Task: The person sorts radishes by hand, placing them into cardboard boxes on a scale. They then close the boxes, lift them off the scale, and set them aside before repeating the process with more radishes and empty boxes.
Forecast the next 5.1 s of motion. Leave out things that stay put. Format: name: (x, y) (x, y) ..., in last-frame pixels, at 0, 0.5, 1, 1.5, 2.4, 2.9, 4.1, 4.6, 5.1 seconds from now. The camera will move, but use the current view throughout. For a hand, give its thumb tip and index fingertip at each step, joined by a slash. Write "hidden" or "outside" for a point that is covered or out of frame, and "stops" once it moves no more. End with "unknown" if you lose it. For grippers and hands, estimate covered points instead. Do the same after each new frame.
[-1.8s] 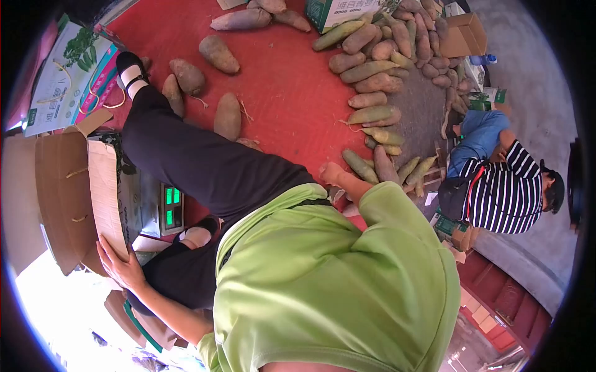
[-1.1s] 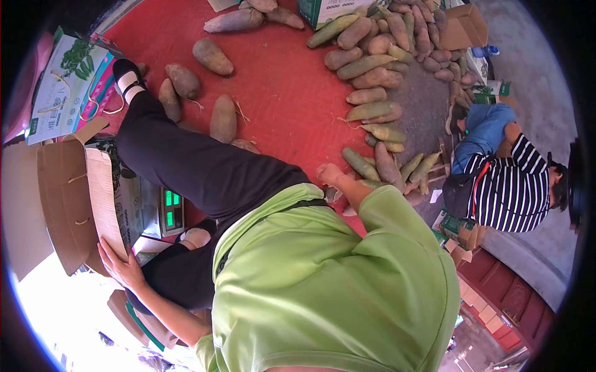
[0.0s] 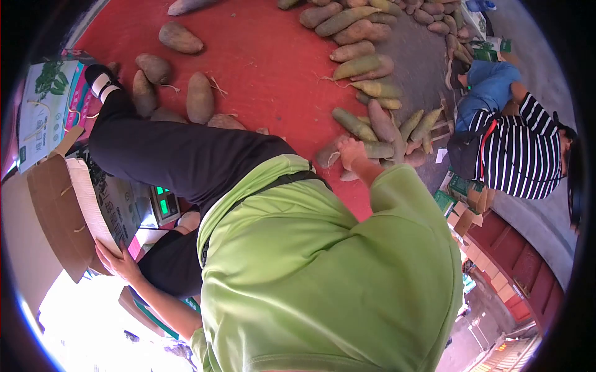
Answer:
open cardboard radish box: (79, 212) (77, 214) (78, 214) (81, 226) (77, 215) (76, 209) (76, 212) (74, 215) (79, 221)
green radish: (377, 150) (377, 150) (360, 141) (236, 68) hidden hidden hidden hidden hidden
green radish: (377, 88) (377, 88) (377, 88) (377, 88) (377, 88) (377, 88) (336, 93) (230, 56) (56, 154)
right hand: (344, 155)/(341, 147) (346, 152)/(344, 149) (338, 127)/(340, 127) (241, 44)/(237, 39) (118, 80)/(116, 77) (339, 94)/(339, 93) (329, 100)/(321, 104) (235, 84)/(234, 84) (48, 174)/(50, 165)

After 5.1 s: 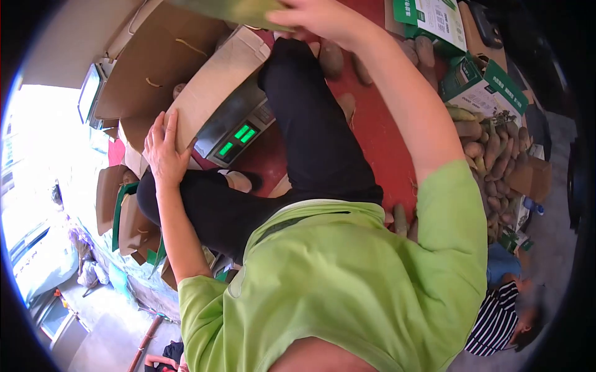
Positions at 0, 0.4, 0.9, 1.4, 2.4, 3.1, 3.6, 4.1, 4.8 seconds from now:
open cardboard radish box: (186, 79) (193, 73) (196, 73) (196, 71) (193, 70) (187, 81) (177, 87) (179, 86) (182, 85)
green radish: (233, 9) (197, 61) (197, 61) (197, 61) (197, 61) (197, 61) (197, 61) hidden hidden
green radish: (433, 191) (433, 191) (433, 191) (433, 191) (436, 192) (404, 141) outside (190, 74) (190, 74)
right hand: (275, 20)/(266, 15) (348, 47)/(346, 38) (388, 181)/(390, 178) (407, 187)/(409, 186) (413, 180)/(413, 177) (428, 131)/(431, 130) outside unknown

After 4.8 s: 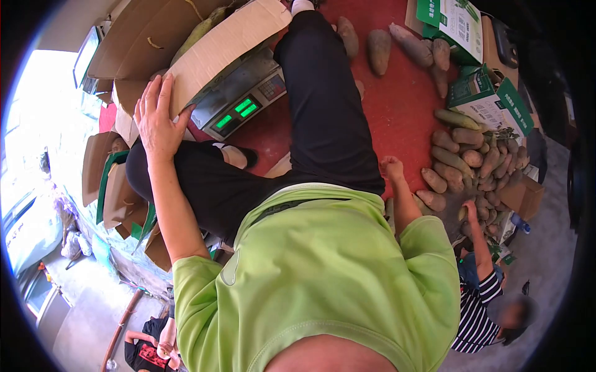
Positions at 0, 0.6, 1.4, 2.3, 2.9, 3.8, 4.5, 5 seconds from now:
open cardboard radish box: (191, 46) (177, 52) (157, 61) (204, 39) (202, 35) (197, 41) (148, 53) (75, 243)
right hand: (381, 160)/(381, 157) (372, 158)/(371, 156) outside outside outside outside outside unknown

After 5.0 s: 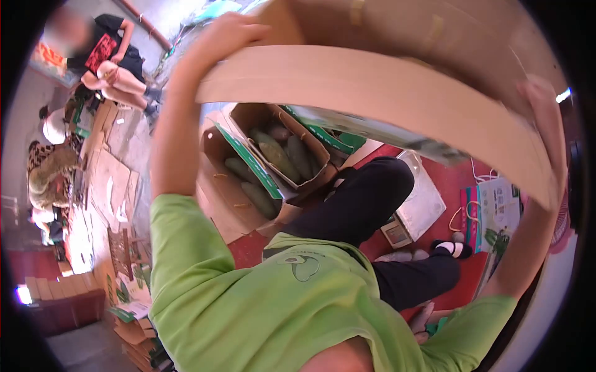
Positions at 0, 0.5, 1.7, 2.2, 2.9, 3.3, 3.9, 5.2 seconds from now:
open cardboard radish box: (391, 84) (119, 166) (196, 212) hidden hidden hidden hidden hidden
small brown radish: hidden hidden hidden (420, 339) (420, 339) (420, 339) (427, 339) (336, 305)
left hand: (262, 38)/(255, 40) (48, 163)/(54, 163) (125, 183)/(127, 186) (240, 107)/(244, 107) (438, 205)/(438, 206) (433, 207)/(431, 206) stops
right hand: (519, 79)/(517, 77) (212, 110)/(212, 104) (236, 221)/(245, 229) (379, 165)/(375, 164) (420, 322)/(418, 322) (406, 335)/(406, 337) (420, 337)/(422, 346) (424, 323)/(425, 326)

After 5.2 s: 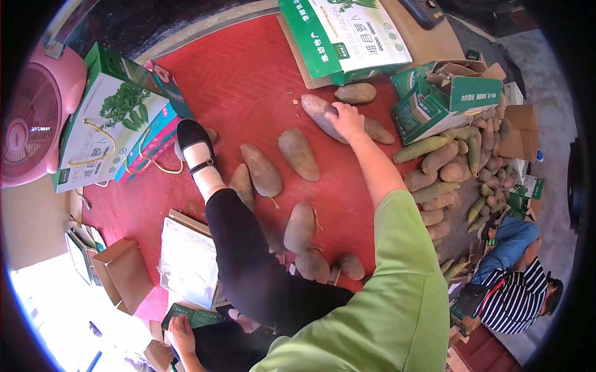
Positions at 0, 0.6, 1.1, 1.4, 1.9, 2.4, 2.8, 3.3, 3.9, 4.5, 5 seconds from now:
green and white radish box: (345, 35) (345, 35) (345, 35) (345, 35) (345, 35) (345, 35) (342, 27) (315, 27) (122, 362) (153, 353) (176, 345)
tapered brown radish: (378, 131) (370, 168) (365, 254) stops
small brown radish: (356, 93) (356, 93) (351, 93) (347, 97) (382, 184) (377, 271) stops
right hand: (333, 116)/(338, 103) (374, 183)/(371, 158) (363, 103)/(358, 93) (358, 94)/(354, 86) (382, 188)/(391, 169) (343, 88)/(350, 83) (336, 68)/(343, 69) outside unknown

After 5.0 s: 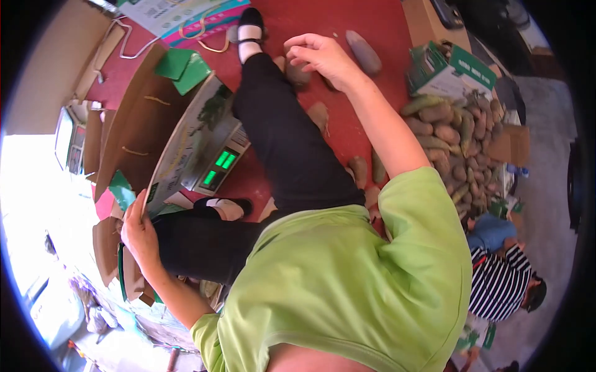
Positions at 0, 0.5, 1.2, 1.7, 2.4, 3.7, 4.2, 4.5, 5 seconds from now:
green and white radish box: (168, 135) (168, 132) (167, 127) (153, 136) (159, 141) (172, 126) (175, 126) (172, 129) (154, 144)
green radish: (378, 167) (378, 167) (378, 167) (378, 167) (378, 167) (378, 167) (382, 162) (384, 158) (355, 113)
tapered brown radish: (358, 171) (358, 171) (362, 149) (162, 23) hidden hidden hidden hidden hidden
right hand: (293, 50)/(288, 47) (360, 142)/(364, 132) (357, 149)/(365, 132) outside (170, 133)/(159, 126) (370, 141)/(374, 134) (360, 142)/(361, 135) (355, 147)/(354, 145) (376, 104)/(377, 99)

